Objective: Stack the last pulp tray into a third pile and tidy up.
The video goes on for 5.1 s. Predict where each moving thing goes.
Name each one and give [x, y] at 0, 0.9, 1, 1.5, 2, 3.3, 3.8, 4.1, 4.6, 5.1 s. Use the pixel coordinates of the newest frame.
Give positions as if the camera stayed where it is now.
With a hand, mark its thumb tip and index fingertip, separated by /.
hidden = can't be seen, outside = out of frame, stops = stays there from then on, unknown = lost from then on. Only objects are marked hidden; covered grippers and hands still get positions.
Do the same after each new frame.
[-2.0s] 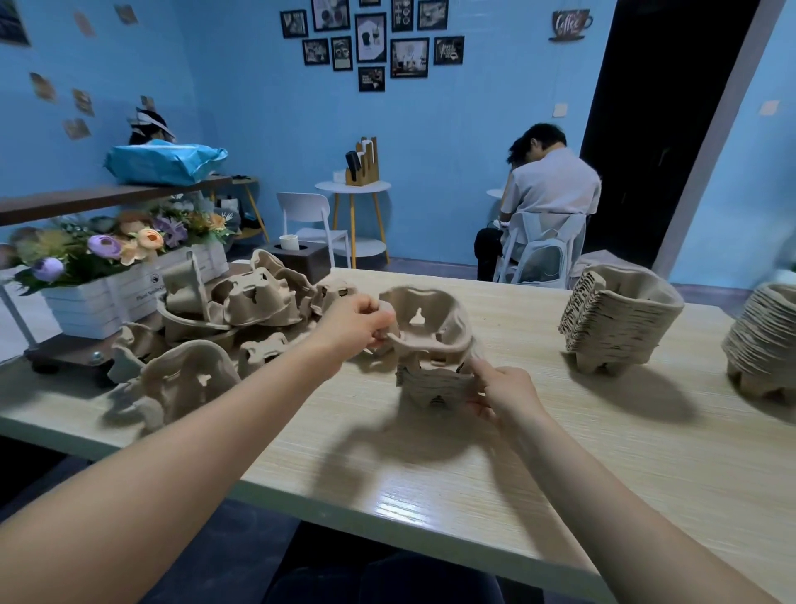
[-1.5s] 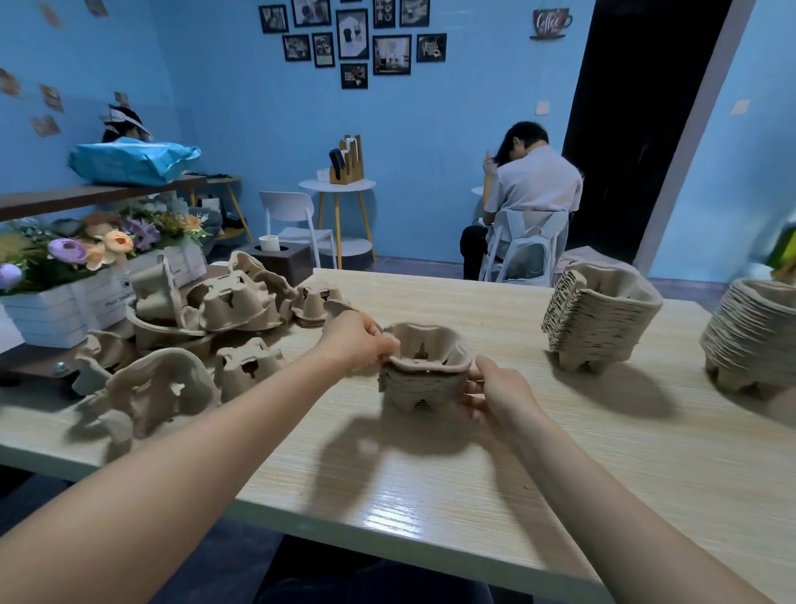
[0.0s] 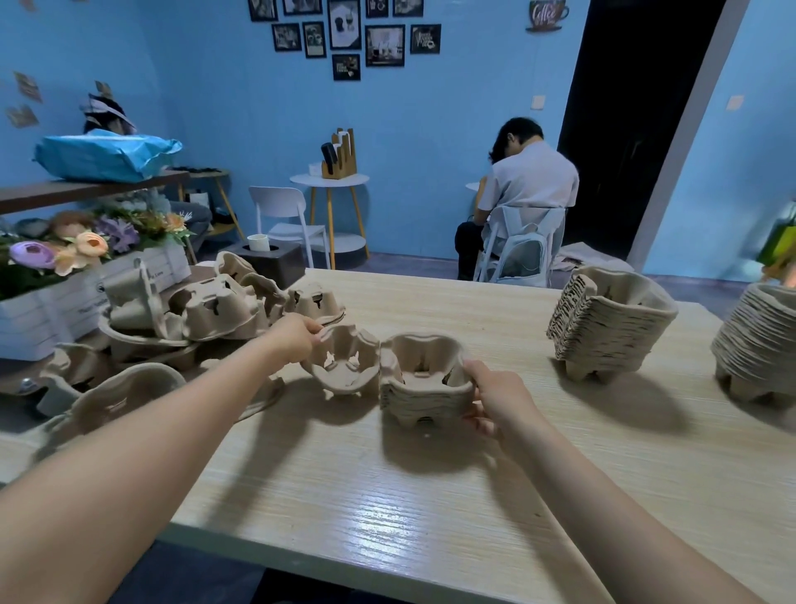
brown pulp cup tray: [343, 360] [341, 383] [336, 383] [326, 322] [363, 363] [342, 379] stops
brown pulp cup tray: [257, 394] [257, 394] [257, 394] [257, 394] [257, 394] [269, 399] [291, 346] [279, 367] [274, 387] [300, 316]
left hand: [323, 335]/[330, 340] [340, 356]/[340, 341] [333, 345]/[327, 345] [315, 298]/[320, 305] [342, 344]/[337, 345] [294, 386]/[271, 351] [309, 366]/[282, 317] [307, 389]/[274, 336] [277, 356]/[270, 349] [276, 275]/[296, 299]
right hand: [459, 360]/[454, 384] [459, 362]/[456, 387] [459, 362]/[455, 387] [425, 364]/[423, 386] [422, 365]/[414, 385] [420, 359]/[411, 383] [419, 360]/[413, 382] [420, 360]/[412, 382] [421, 360]/[412, 384] [393, 366]/[389, 387]

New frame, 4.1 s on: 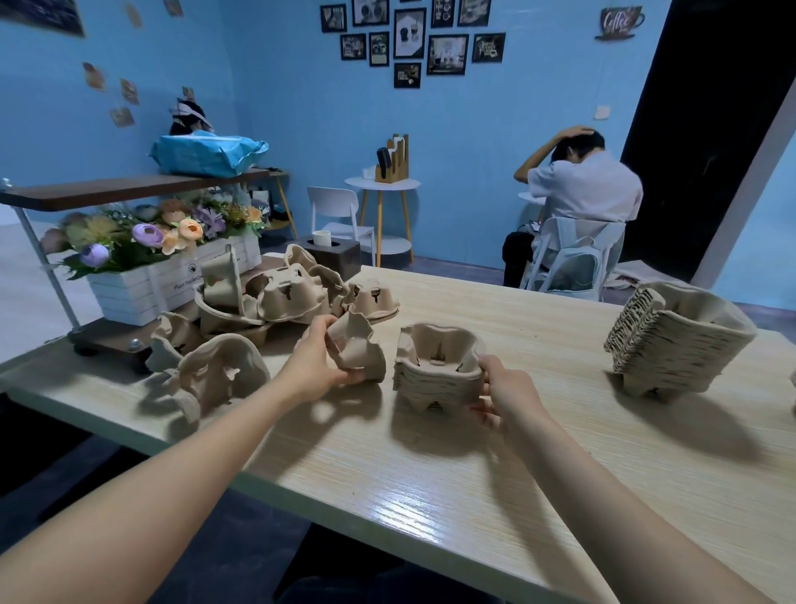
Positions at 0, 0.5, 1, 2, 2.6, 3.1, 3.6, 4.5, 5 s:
brown pulp cup tray: [354, 347] [346, 366] [386, 300] [419, 346] [386, 347] [386, 347] [386, 347] hidden hidden
brown pulp cup tray: [219, 374] [219, 374] [219, 374] [219, 374] [219, 374] [217, 387] [284, 327] [383, 339] [371, 341]
left hand: [367, 374]/[340, 323] [342, 341]/[335, 335] [354, 266]/[370, 289] [393, 312]/[397, 323] [347, 324]/[350, 316] [208, 358]/[211, 335] [259, 296]/[257, 278] [364, 300]/[380, 296] [354, 302]/[361, 306]
right hand: [476, 357]/[467, 378] [477, 357]/[466, 380] [451, 361]/[445, 381] [459, 359]/[448, 384] [440, 357]/[433, 378] [419, 351]/[415, 373] [415, 346]/[411, 365] [433, 343]/[417, 371] [401, 352]/[398, 363]

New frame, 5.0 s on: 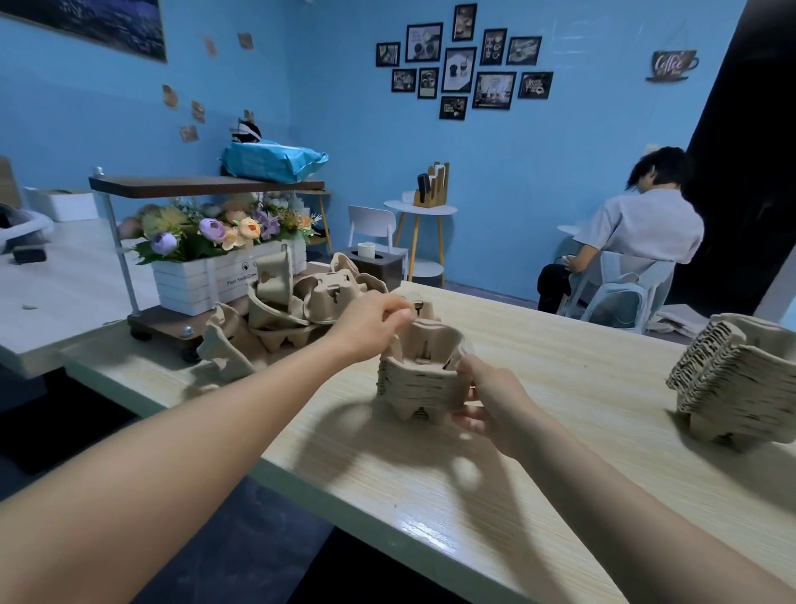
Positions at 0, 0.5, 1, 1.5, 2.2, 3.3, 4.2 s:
brown pulp cup tray: [424, 347] [377, 340] [377, 340] [377, 340] hidden hidden hidden
brown pulp cup tray: [229, 342] [236, 353] [229, 349] [267, 334] [395, 326] [398, 342] [426, 333]
brown pulp cup tray: [275, 276] [275, 276] [275, 276] [275, 276] [275, 276] [275, 276] [298, 270]
left hand: [406, 308]/[411, 313] [243, 315]/[231, 298] [203, 320]/[206, 331] [226, 320]/[229, 327] [366, 318]/[363, 314] [359, 327]/[357, 323] [280, 273]/[280, 267]
right hand: [452, 363]/[446, 375] [401, 355]/[400, 365] [402, 354]/[401, 367] [413, 359]/[416, 373] [440, 356]/[434, 378] [424, 346]/[417, 338] [447, 333]/[441, 330]

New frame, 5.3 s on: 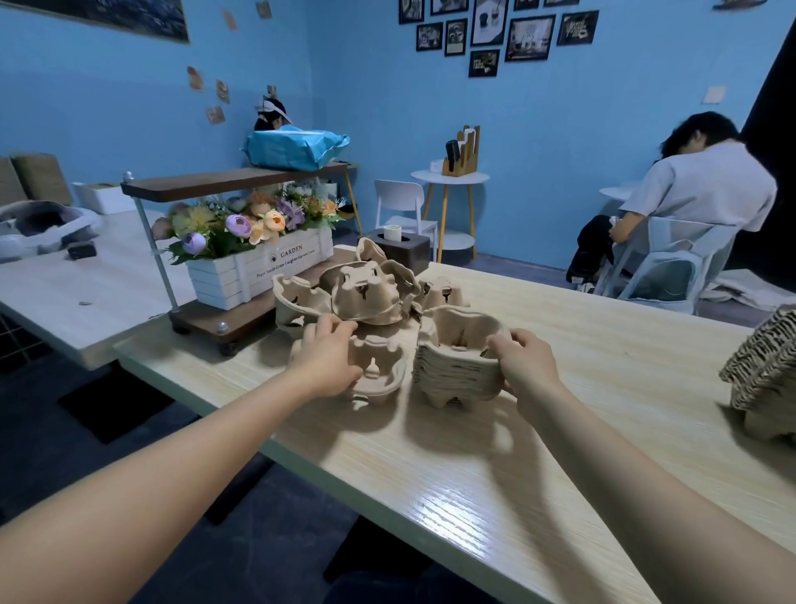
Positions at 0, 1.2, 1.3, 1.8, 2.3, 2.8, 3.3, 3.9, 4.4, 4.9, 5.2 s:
brown pulp cup tray: [372, 367] [466, 308] [467, 313] [463, 328] [473, 315] stops
brown pulp cup tray: [364, 291] [364, 291] [364, 291] [364, 291] [373, 286] [374, 291] [375, 297] [395, 345] [394, 346] [411, 343] [412, 348]
left hand: [362, 365]/[354, 317] [430, 303]/[430, 313] [429, 313]/[424, 320] [433, 318]/[419, 330] [391, 289]/[375, 276] [388, 273]/[345, 258] [365, 272]/[362, 261] [410, 338]/[389, 298] [396, 348]/[383, 317] [414, 349]/[413, 306] [446, 314]/[426, 309]
right hand: [489, 338]/[486, 334] [503, 339]/[490, 346] [506, 343]/[497, 345] [499, 335]/[491, 337] [489, 331]/[486, 348] [504, 319]/[501, 334] stops

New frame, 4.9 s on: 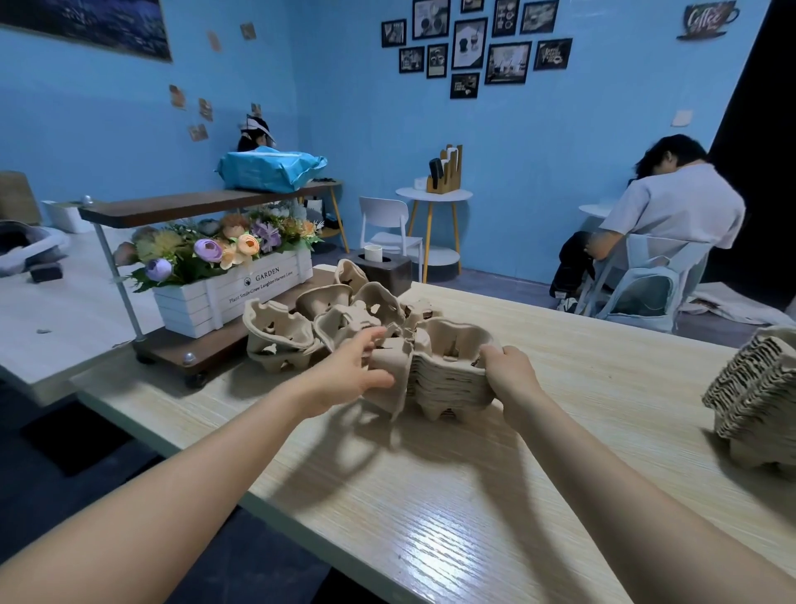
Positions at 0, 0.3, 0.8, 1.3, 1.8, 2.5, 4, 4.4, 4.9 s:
brown pulp cup tray: [389, 372] [390, 378] [365, 353] [450, 309] [457, 342] stops
brown pulp cup tray: [345, 325] [345, 325] [345, 325] [345, 325] [345, 325] [356, 327] [362, 369] [379, 377] [359, 375]
left hand: [392, 379]/[391, 333] [424, 342]/[405, 335] [342, 326]/[341, 334] [409, 300]/[407, 293] [422, 326]/[421, 315] [365, 330]/[346, 299] [354, 394]/[348, 330] [411, 366]/[384, 334] [380, 362]/[373, 340]
right hand: [485, 347]/[482, 355] [486, 345]/[484, 354] [483, 345]/[483, 357] [488, 366]/[486, 370] [495, 337]/[494, 325] [474, 346]/[494, 317] [476, 350]/[494, 323] stops

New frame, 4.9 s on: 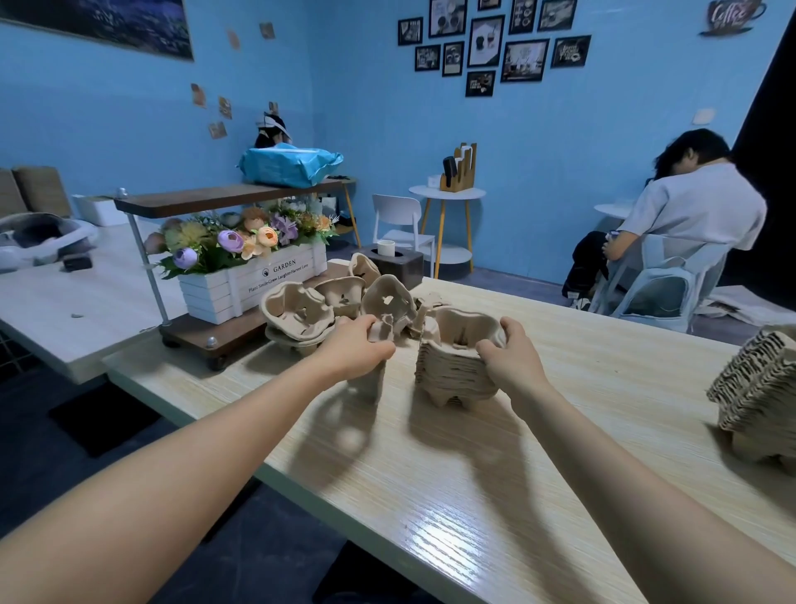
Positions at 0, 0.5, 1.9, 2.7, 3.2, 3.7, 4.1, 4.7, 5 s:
brown pulp cup tray: [371, 360] [368, 323] [461, 330] [461, 329] [461, 329] [461, 329] [461, 329] [461, 329] hidden
brown pulp cup tray: [297, 311] [297, 311] [297, 311] [298, 309] [344, 293] [375, 359] [383, 362] [383, 283] [460, 281]
left hand: [391, 348]/[385, 329] [342, 310]/[342, 318] [424, 313]/[423, 324] [289, 323]/[251, 299] [329, 309]/[310, 289] [366, 368]/[335, 324] [385, 362]/[404, 338] [355, 263]/[355, 271] [419, 275]/[425, 276]
right hand: [483, 342]/[503, 316] [488, 340]/[504, 316] [489, 338]/[493, 328] [494, 335]/[506, 314] [493, 336]/[505, 315] [492, 335]/[506, 315] [498, 330]/[507, 313] [505, 325]/[506, 313] [515, 331]/[492, 342]

